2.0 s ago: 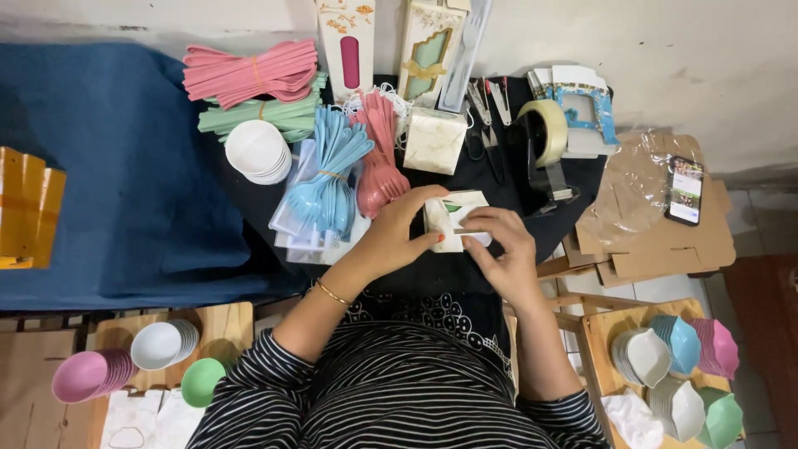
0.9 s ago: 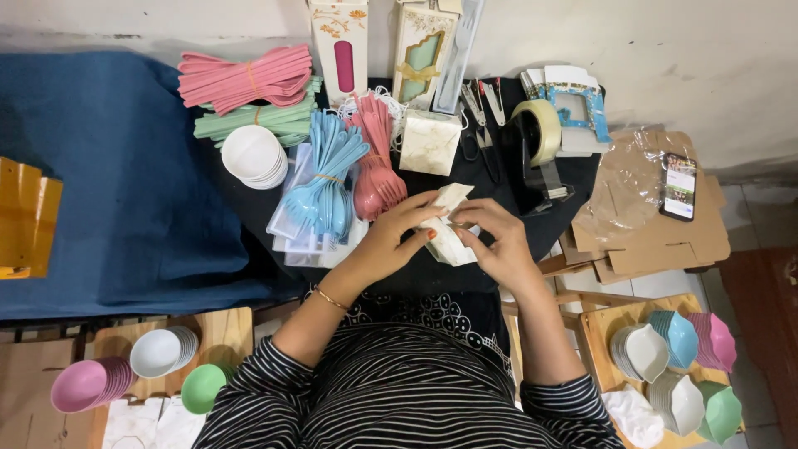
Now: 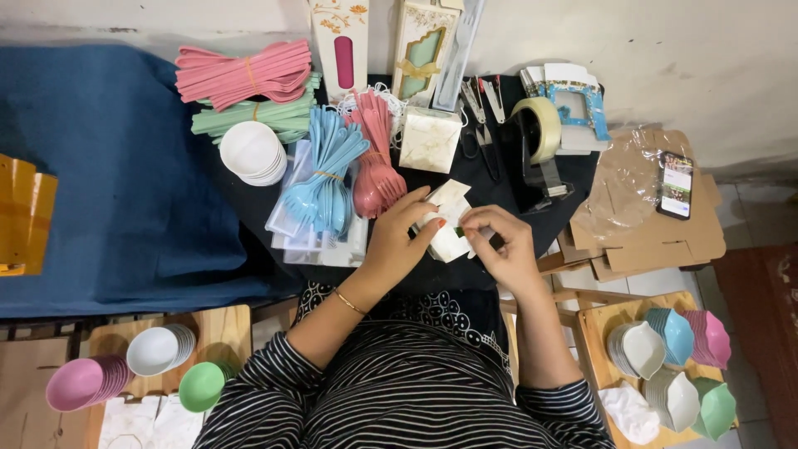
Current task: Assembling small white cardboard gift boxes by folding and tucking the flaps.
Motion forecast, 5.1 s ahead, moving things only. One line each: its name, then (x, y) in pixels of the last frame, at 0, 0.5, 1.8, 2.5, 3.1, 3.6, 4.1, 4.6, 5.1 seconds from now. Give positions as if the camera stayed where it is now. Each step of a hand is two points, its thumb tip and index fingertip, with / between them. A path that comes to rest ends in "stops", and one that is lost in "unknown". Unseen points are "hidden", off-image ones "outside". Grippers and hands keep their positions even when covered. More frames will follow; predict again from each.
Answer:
left hand: (440, 220)/(439, 208) (427, 214)/(435, 190) (434, 227)/(436, 196) (435, 234)/(438, 197) (435, 236)/(437, 198) (434, 232)/(430, 199) (426, 218)/(413, 206) (415, 219)/(415, 217) (421, 225)/(417, 227)
right hand: (466, 229)/(462, 234) (465, 247)/(463, 235) (460, 237)/(457, 239) (466, 215)/(452, 215) (453, 210)/(437, 203) (463, 237)/(465, 227) (458, 232)/(464, 215) (463, 230)/(472, 201) (452, 235)/(465, 214)

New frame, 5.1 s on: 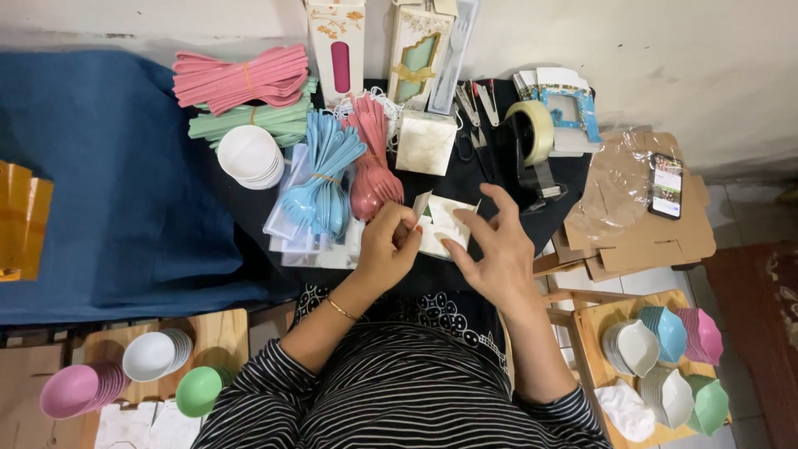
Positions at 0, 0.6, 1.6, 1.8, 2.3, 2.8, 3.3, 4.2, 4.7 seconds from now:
left hand: (417, 225)/(413, 227) (420, 228)/(420, 226) (425, 230)/(427, 226) (427, 232)/(427, 230) (437, 219)/(430, 200) (439, 225)/(445, 213) (438, 215)/(447, 204) (422, 204)/(421, 199) (428, 209)/(427, 205)
right hand: (447, 234)/(460, 213) (452, 220)/(439, 217) (445, 215)/(439, 205) (444, 212)/(432, 201) (439, 223)/(430, 194) (461, 223)/(458, 194) (456, 220)/(457, 200) (465, 232)/(465, 219) (447, 249)/(460, 206)

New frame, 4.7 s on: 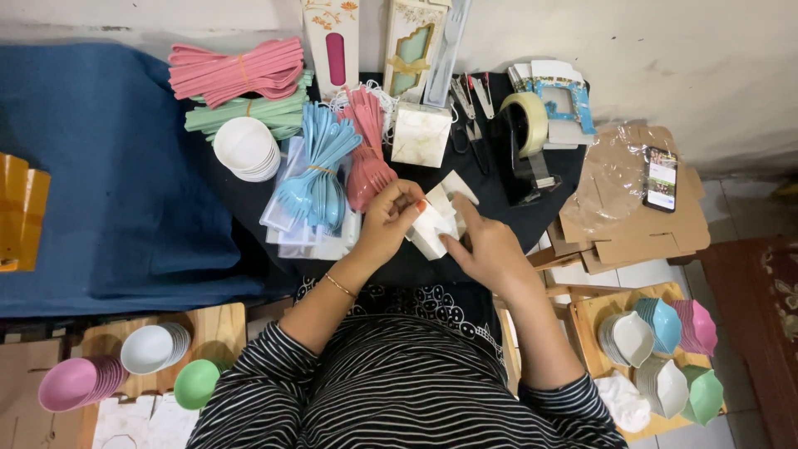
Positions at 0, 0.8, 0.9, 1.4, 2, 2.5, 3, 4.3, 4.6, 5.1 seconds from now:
small white cardboard gift box: (439, 218) (442, 218) (442, 220) (441, 217) (439, 220) (438, 220) (439, 220) (434, 235) stops
left hand: (425, 201)/(424, 197) (421, 220)/(424, 205) (421, 224)/(426, 207) (430, 216)/(431, 199) (428, 212)/(430, 199) (428, 208)/(430, 196) (423, 212)/(437, 205) (420, 212)/(438, 216) (436, 216)/(442, 213) (421, 215)/(464, 181)
right hand: (444, 240)/(456, 198) (459, 251)/(462, 220) (459, 250)/(463, 220) (452, 247)/(466, 196) (443, 246)/(465, 198) (451, 228)/(467, 190) (462, 216)/(471, 219) (460, 229)/(469, 238) stops

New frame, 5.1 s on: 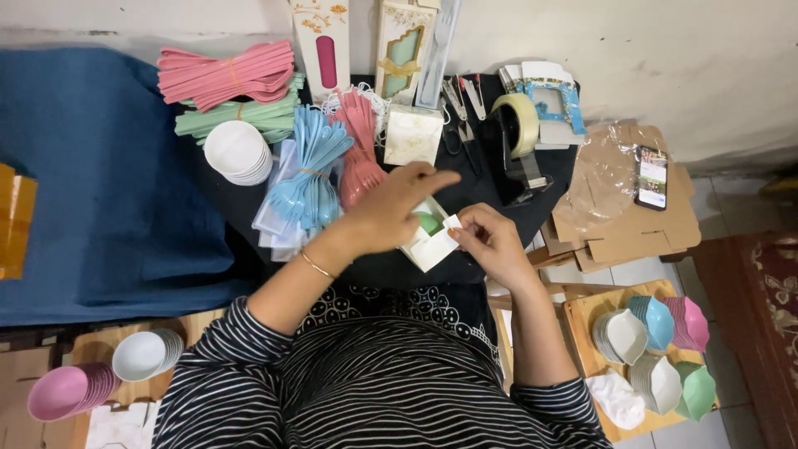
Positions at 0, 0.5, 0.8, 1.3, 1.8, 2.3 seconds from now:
left hand: (414, 216)/(456, 181) (429, 217)/(436, 220) (426, 218)/(445, 199) (405, 232)/(425, 213) (418, 227)/(420, 220) (413, 223)/(420, 221)
right hand: (453, 230)/(460, 236) (454, 220)/(456, 230) (453, 218)/(456, 217) (451, 227)/(459, 219) (416, 259)/(427, 230) (426, 253)/(422, 241)

